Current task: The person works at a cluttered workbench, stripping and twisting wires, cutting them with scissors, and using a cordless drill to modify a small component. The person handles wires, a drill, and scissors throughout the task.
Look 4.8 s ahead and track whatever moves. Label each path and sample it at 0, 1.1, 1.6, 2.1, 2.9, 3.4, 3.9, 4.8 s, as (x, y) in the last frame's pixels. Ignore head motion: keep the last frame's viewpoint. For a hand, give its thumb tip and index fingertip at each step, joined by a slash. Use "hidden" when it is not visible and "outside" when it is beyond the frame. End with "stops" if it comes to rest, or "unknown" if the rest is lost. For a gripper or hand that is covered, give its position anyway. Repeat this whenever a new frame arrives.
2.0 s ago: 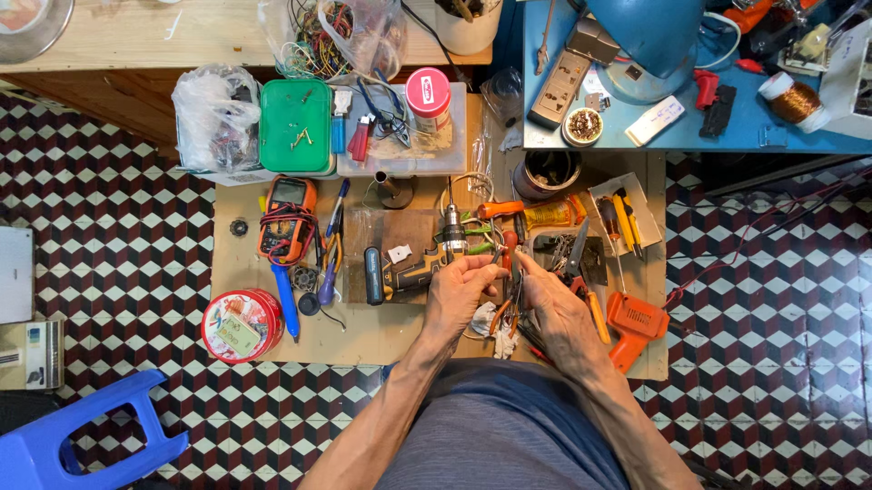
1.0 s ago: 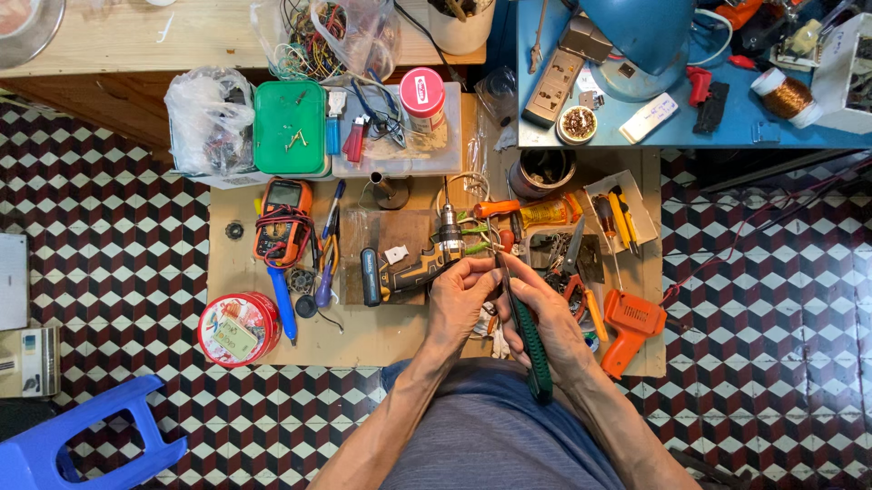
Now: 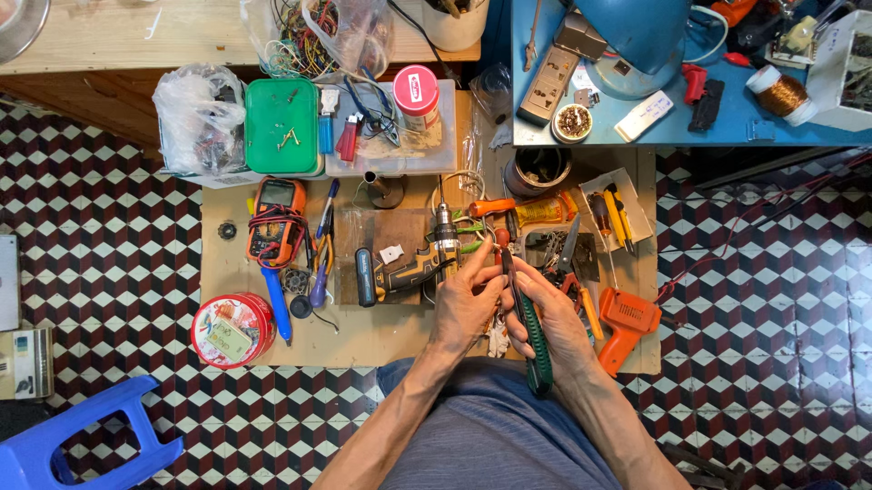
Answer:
green-handled cutting tool: (529, 327) (518, 333) (523, 324) (519, 330) (527, 319) (519, 324) (514, 319) (547, 302)
black cable with stripped wire ends: (497, 269) (496, 270) (496, 270) (493, 270) (500, 267) (492, 262) (496, 266) (511, 280)
left hand: (501, 279)/(487, 239) (488, 260)/(490, 259) (490, 262)/(492, 263) (488, 258)/(488, 258) (496, 256)/(497, 253) (487, 249)/(492, 249) (491, 255)/(491, 254) (496, 255)/(503, 249)
right hand: (526, 278)/(505, 256) (508, 286)/(503, 258) (521, 275)/(501, 263) (507, 284)/(499, 260) (531, 271)/(510, 259) (507, 280)/(501, 252) (508, 275)/(501, 256) (521, 249)/(515, 258)

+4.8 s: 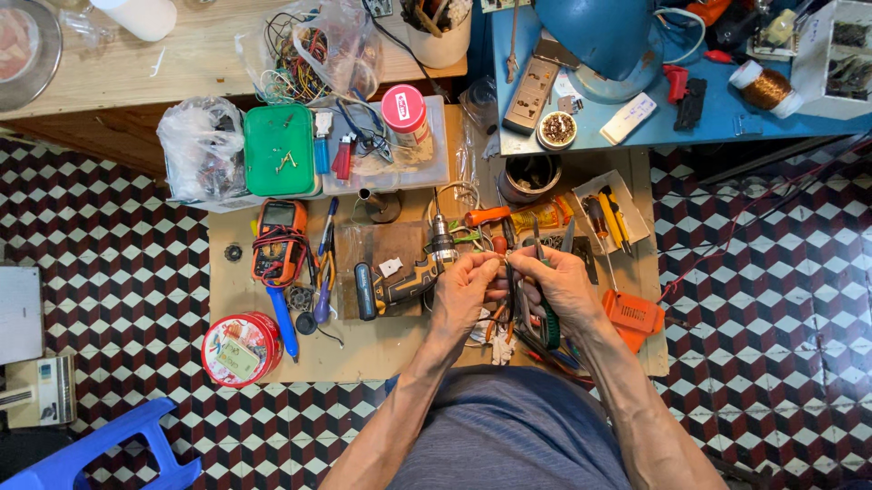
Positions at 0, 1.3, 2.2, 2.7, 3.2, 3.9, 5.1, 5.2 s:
green-handled cutting tool: (545, 306) (449, 254) (443, 254) (440, 254) (534, 288) (546, 308) (561, 285) (569, 309)
black cable with stripped wire ends: (510, 286) (428, 280) (327, 275) (397, 222) (494, 279) (513, 286) (507, 279) (507, 277)
small white scrap of sandpaper: (323, 122) (323, 122) (362, 164) (397, 202) (500, 245) (519, 254) (537, 276) (527, 280)
left hand: (494, 261)/(501, 255) (406, 263)/(418, 260) (326, 275)/(340, 265) (388, 233)/(404, 214) (488, 264)/(486, 262) (504, 273)/(498, 267) (505, 270)/(507, 256) (506, 270)/(507, 257)
right hand: (517, 255)/(512, 264) (418, 250)/(418, 250) (358, 115)/(369, 104) (417, 199)/(421, 193) (521, 240)/(509, 230) (532, 255)/(518, 240) (544, 271)/(541, 270) (546, 276)/(543, 277)

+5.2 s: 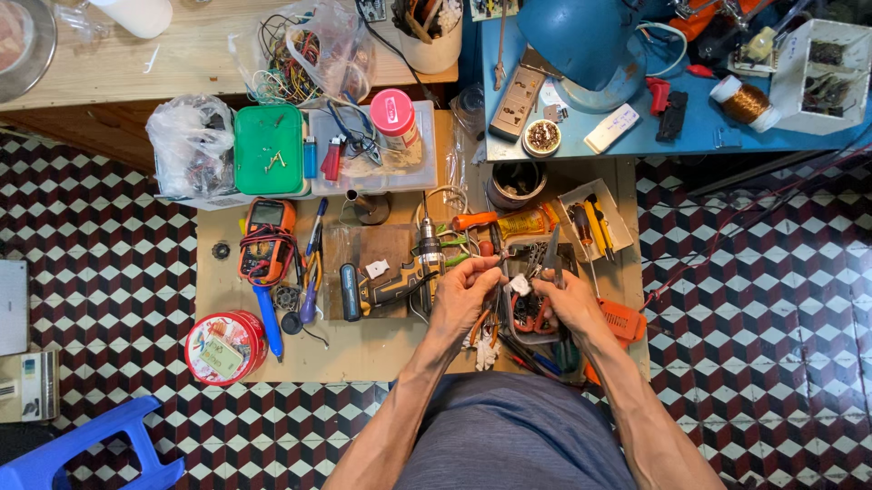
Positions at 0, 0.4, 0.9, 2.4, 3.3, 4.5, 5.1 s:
green-handled cutting tool: (560, 313) (552, 337) (525, 329) (520, 336) (524, 331) stops
left hand: (496, 272)/(499, 260) (494, 267)/(492, 260) (494, 267)/(491, 253) (474, 259)/(480, 260) (476, 263)/(479, 257) stops
right hand: (537, 280)/(535, 280) (545, 294)/(524, 283) (512, 279)/(496, 259) (498, 291)/(494, 264) (503, 291)/(495, 267) (513, 285)/(493, 270) (506, 288)/(495, 270)

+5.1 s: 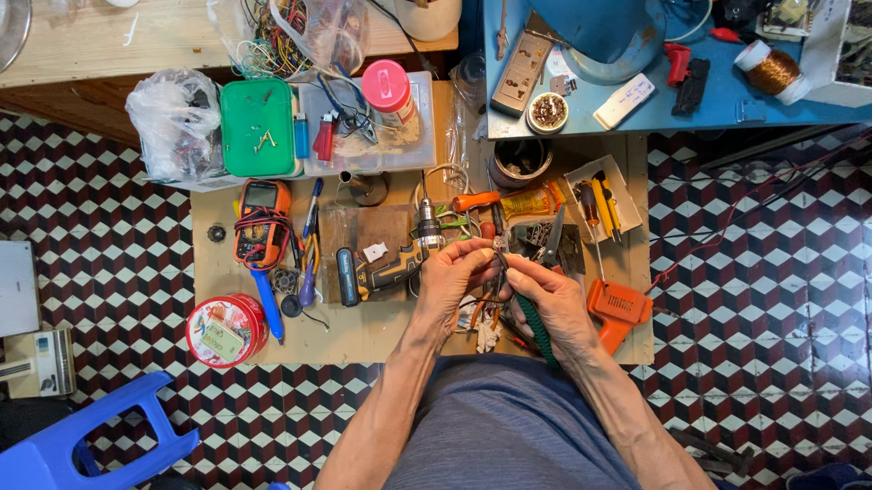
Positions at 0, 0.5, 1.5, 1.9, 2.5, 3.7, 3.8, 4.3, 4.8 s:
green-handled cutting tool: (533, 317) (550, 318) (523, 307) (520, 307) (532, 305) (519, 317) (512, 317) (510, 314) (521, 313)
left hand: (485, 252)/(487, 245) (494, 254)/(485, 230) (499, 253)/(500, 255) (494, 253)/(497, 255) (508, 264)/(508, 255) (497, 268)/(498, 245) (505, 263)/(501, 243) (497, 248)/(504, 244) (499, 252)/(505, 253)
right hand: (514, 275)/(502, 255) (514, 259)/(508, 258) (519, 251)/(514, 253) (522, 250)/(516, 252) (525, 240)/(519, 245) (511, 253)/(505, 251) (511, 254)/(512, 247) (511, 253)/(513, 248) (517, 247)/(511, 246)

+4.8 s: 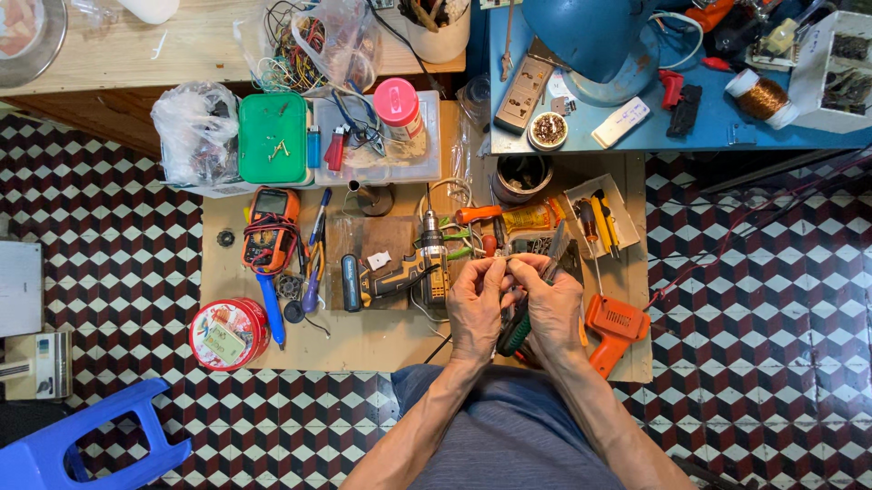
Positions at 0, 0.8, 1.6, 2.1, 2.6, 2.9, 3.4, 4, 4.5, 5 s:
green-handled cutting tool: (519, 324) hidden (535, 352) (534, 336) (533, 334) (536, 330) (568, 318) (511, 308) (525, 307) (537, 305)
black cable with stripped wire ends: (507, 278) (506, 280) (501, 278) (510, 281) (511, 282) (518, 281) (490, 277) (451, 275) (488, 277) (494, 287)
left hand: (499, 264)/(505, 266) (503, 274)/(499, 268) (493, 262)/(504, 266) (501, 260)/(509, 267) (506, 260)/(510, 262) (518, 267)/(516, 261) (475, 254)/(483, 260) (446, 234)/(451, 233) (488, 258)/(486, 233) (491, 269)/(502, 238)
right hand: (516, 260)/(510, 259) (512, 270)/(516, 272) (516, 290)/(521, 257) (529, 279)/(515, 255) (521, 283)/(516, 257) (528, 279)/(523, 259) (562, 275)/(559, 261) (468, 238)/(468, 242) (494, 237)/(491, 240) (506, 250)/(496, 255)

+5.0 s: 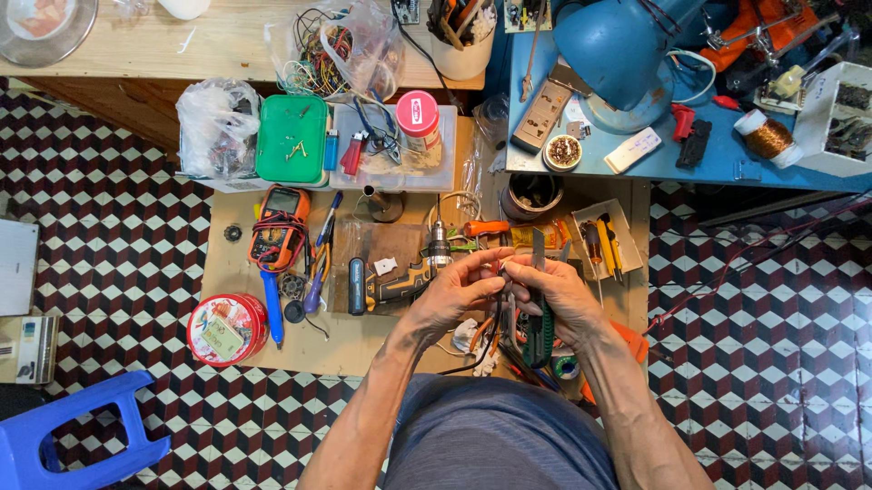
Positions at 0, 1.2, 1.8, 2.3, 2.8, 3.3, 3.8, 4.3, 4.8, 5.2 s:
green-handled cutting tool: (540, 320) (487, 335) (521, 351) (508, 329) (495, 307) (482, 287) (478, 284) (487, 288) (502, 296) (502, 296)
black cable with stripped wire ends: (499, 299) (495, 306) (491, 290) (499, 294) (505, 294) (495, 294) (476, 299) (487, 298) (472, 326) (470, 341)
left hand: (499, 281)/(511, 252) (491, 281)/(496, 274) (488, 273)/(493, 272) (495, 280)/(501, 277) (502, 280)/(508, 276) (493, 284)/(503, 291) (472, 286)/(479, 277) (490, 291)/(493, 284) (481, 278)/(483, 272) (491, 297)/(496, 291)
right hand: (514, 264)/(503, 268) (515, 268)/(510, 267) (534, 311)/(519, 290) (515, 313)/(519, 267) (518, 306)/(516, 272) (512, 291)/(515, 265) (492, 276)/(496, 264) (501, 278)/(496, 274) (516, 297)/(508, 297) (510, 292)/(502, 289)

